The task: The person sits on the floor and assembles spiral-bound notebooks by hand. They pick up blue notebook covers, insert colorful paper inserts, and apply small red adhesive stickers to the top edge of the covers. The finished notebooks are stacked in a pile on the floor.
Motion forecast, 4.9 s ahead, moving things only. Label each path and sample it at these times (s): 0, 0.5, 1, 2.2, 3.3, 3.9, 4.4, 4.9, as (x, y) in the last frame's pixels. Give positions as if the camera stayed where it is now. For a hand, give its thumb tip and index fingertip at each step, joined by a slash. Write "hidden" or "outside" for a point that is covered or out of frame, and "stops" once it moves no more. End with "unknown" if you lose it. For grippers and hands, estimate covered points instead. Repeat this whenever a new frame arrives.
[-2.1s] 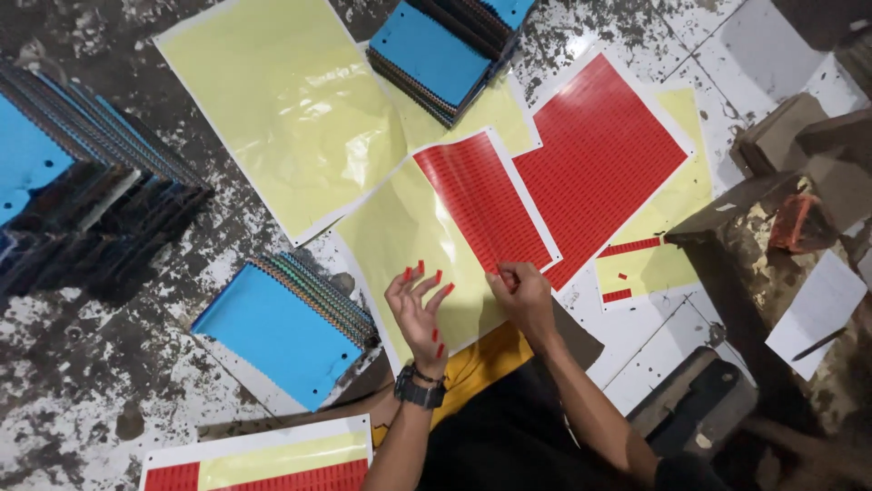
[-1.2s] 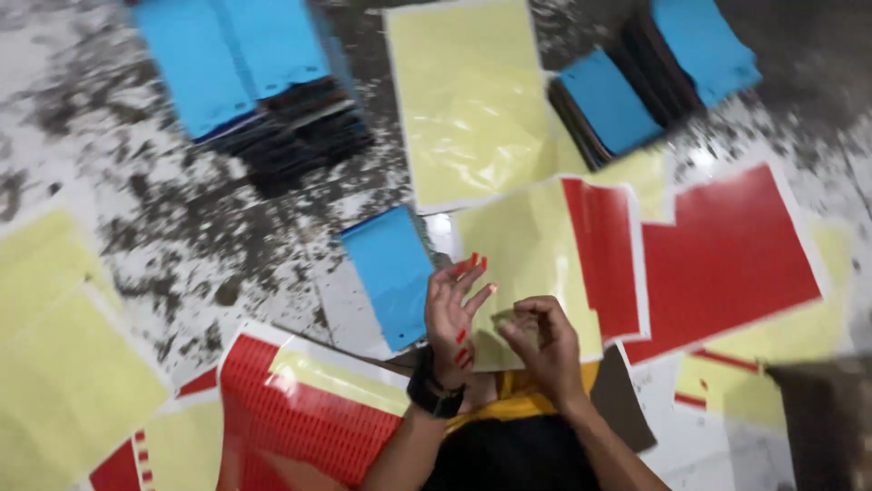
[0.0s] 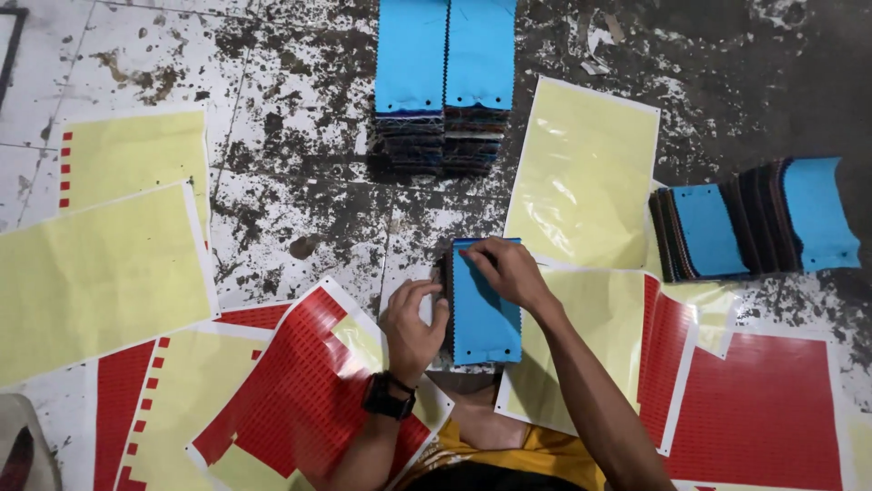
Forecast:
small red sticker: hidden hidden hidden hidden hidden (463, 267) (467, 246) hidden
left hand: (442, 300)/(440, 288) (455, 254)/(449, 235) (464, 246)/(453, 219) (446, 258)/(452, 230) (436, 253)/(435, 222) (453, 264)/(462, 233) (459, 251)/(457, 228) (463, 250)/(452, 228)
right hand: (469, 253)/(469, 254) (470, 249)/(470, 248) (483, 248)/(476, 228) (475, 251)/(473, 252) (483, 249)/(492, 256) (473, 270)/(469, 266) (475, 248)/(474, 248) (482, 247)/(480, 235)

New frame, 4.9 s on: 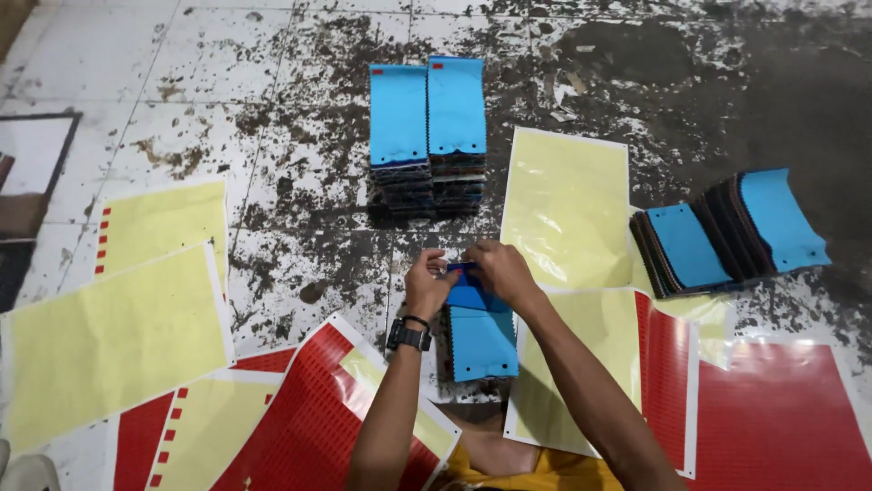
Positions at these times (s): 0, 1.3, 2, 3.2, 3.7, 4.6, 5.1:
small red sticker: hidden (438, 312) hidden hidden (454, 301) (457, 271) hidden
small red sticker: hidden (434, 328) hidden (433, 310) hidden hidden hidden
left hand: (454, 274)/(443, 256) (442, 277)/(451, 258) (445, 282)/(444, 259) (437, 256)/(440, 249) (459, 257)/(463, 248) (453, 276)/(445, 255) (446, 275)/(437, 258)
right hand: (471, 271)/(467, 260) (465, 297)/(465, 296) (464, 278)/(462, 277) (477, 316)/(479, 305) (457, 303)/(454, 299) (462, 278)/(464, 277) (469, 268)/(475, 274)

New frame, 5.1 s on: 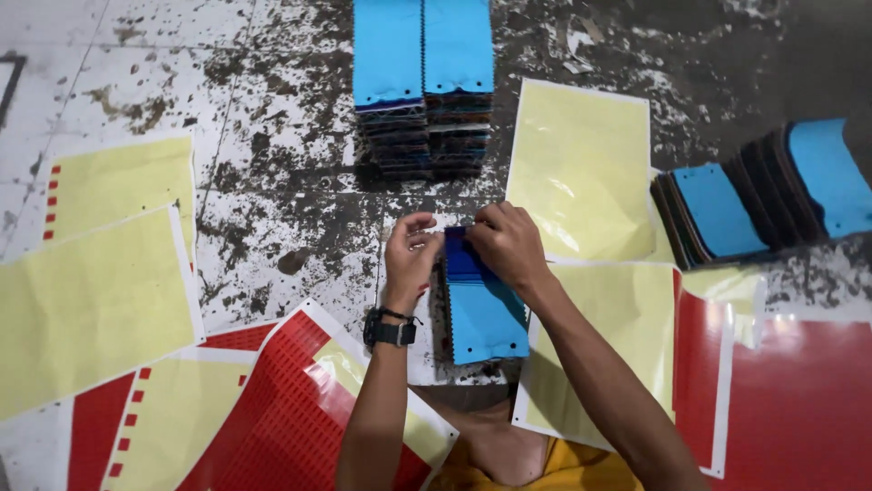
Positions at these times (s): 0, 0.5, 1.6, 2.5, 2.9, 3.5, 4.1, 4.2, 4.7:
small red sticker: hidden (458, 268) (456, 239) hidden hidden hidden hidden hidden hidden
small red sticker: (422, 288) (441, 279) hidden hidden (455, 271) (458, 239) hidden hidden hidden
left hand: (440, 236)/(429, 216) (451, 214)/(461, 206) (434, 232)/(440, 215) (441, 239)/(435, 215) (430, 211)/(447, 203) (439, 235)/(447, 217) (448, 244)/(442, 225) (449, 242)/(443, 223) (437, 230)/(456, 219)
right hand: (467, 229)/(475, 236) (466, 270)/(459, 269) (466, 242)/(464, 241) (467, 231)/(480, 241) (460, 281)/(459, 271) (464, 247)/(462, 245) (469, 248)/(478, 228) (478, 248)/(469, 222) (481, 274)/(483, 263)

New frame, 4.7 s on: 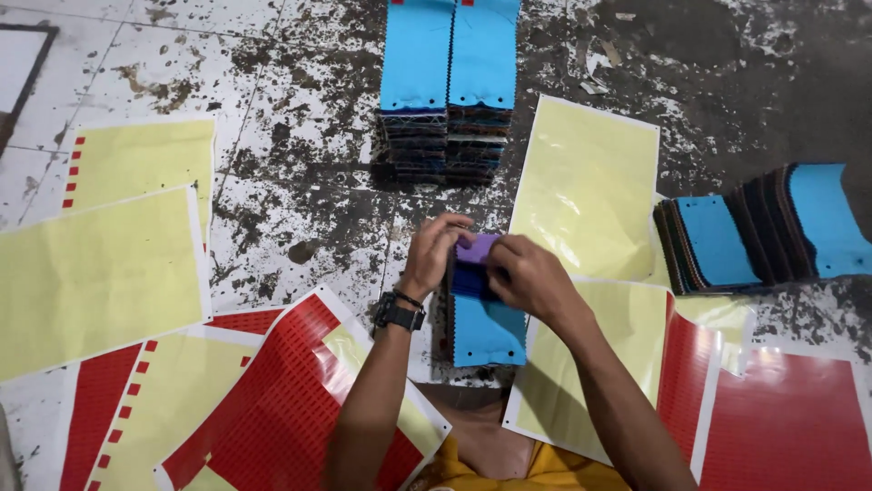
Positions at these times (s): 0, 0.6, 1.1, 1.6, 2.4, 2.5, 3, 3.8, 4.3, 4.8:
half-used yellow sheet of red stickers: (613, 375) (613, 375) (613, 375) (613, 375) (613, 375) (617, 369) (634, 370) (679, 375) (671, 375) (665, 376)
small red sticker: hidden hidden hidden hidden hidden hidden (671, 424) (673, 423) (668, 405) (662, 392)
left hand: (456, 231)/(475, 222) (458, 231)/(479, 248) (461, 239)/(477, 257) (481, 245)/(490, 256) (684, 431)/(697, 407) (668, 433)/(679, 408) (655, 432)/(667, 413) (669, 425)/(667, 421) (664, 423)/(667, 405) (666, 422)/(661, 388)
right hand: (493, 276)/(496, 266) (488, 283)/(473, 264) (489, 372)/(481, 359) (482, 384)/(473, 358) (682, 446)/(683, 429) (674, 436)/(675, 429) (670, 424)/(675, 428) (669, 430)/(684, 420) (662, 422)/(670, 424) (660, 421)/(670, 421)

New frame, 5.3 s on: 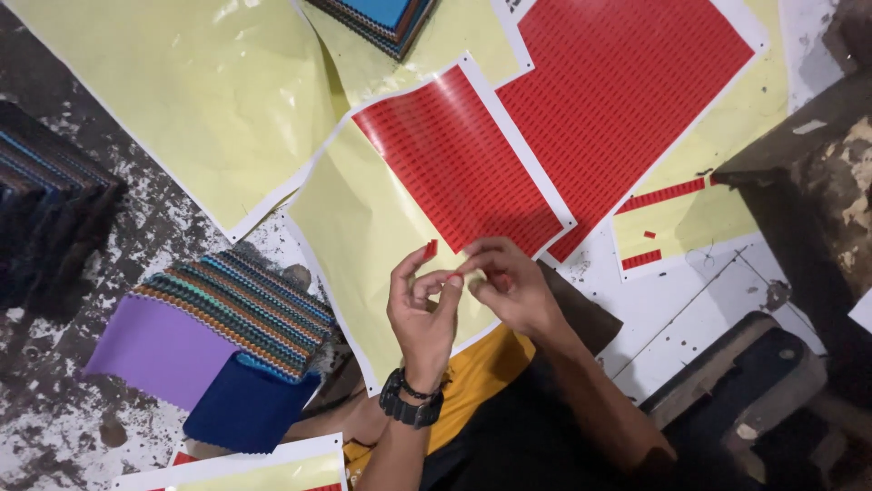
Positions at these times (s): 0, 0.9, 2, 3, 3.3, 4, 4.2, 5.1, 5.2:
small red sticker: (431, 248) (384, 214) (347, 235) (349, 235) (354, 235) (345, 235) (340, 237) hidden hidden
small red sticker: (454, 277) (397, 227) (354, 225) (359, 225) (363, 227) (360, 224) (357, 227) outside (193, 461)
small red sticker: hidden (414, 236) (391, 249) (397, 247) (400, 247) (397, 243) (392, 243) hidden hidden
left hand: (460, 277)/(425, 248) (433, 252)/(391, 226) (349, 265)/(345, 234) (344, 268)/(350, 233) (348, 269)/(353, 236) (341, 269)/(346, 235) (335, 271)/(342, 237) outside outside
right hand: (468, 284)/(464, 269) (452, 243)/(462, 242) (442, 243)/(455, 234) (448, 234)/(454, 229) (443, 234)/(457, 231) (412, 336)/(425, 326) (402, 335)/(429, 295) (243, 478)/(250, 468) (226, 442)/(224, 444)

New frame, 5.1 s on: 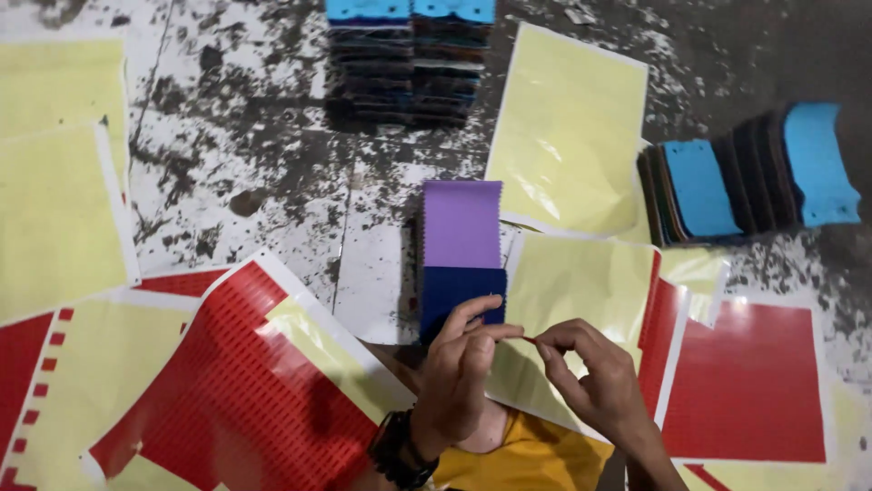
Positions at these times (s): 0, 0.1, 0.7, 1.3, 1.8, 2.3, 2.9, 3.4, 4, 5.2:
small red sticker: (529, 338) (519, 306) (431, 187) (430, 186) hidden hidden hidden hidden hidden hidden
left hand: (480, 335)/(523, 333) (466, 330)/(463, 278) (400, 206)/(406, 204) (417, 202)/(426, 195) (395, 212)/(408, 182) (407, 219)/(425, 178) (399, 202)/(423, 198) (404, 203)/(426, 189) (412, 211)/(432, 175) (406, 199)/(426, 192)
right hand: (544, 349)/(544, 348) (537, 318)/(535, 318) (445, 193)/(443, 193) (445, 195)/(446, 165) (448, 189)/(453, 196) (443, 208)/(439, 204) (443, 197)/(443, 197) (449, 191)/(452, 189) (452, 205)/(449, 196) (446, 197)/(449, 189)

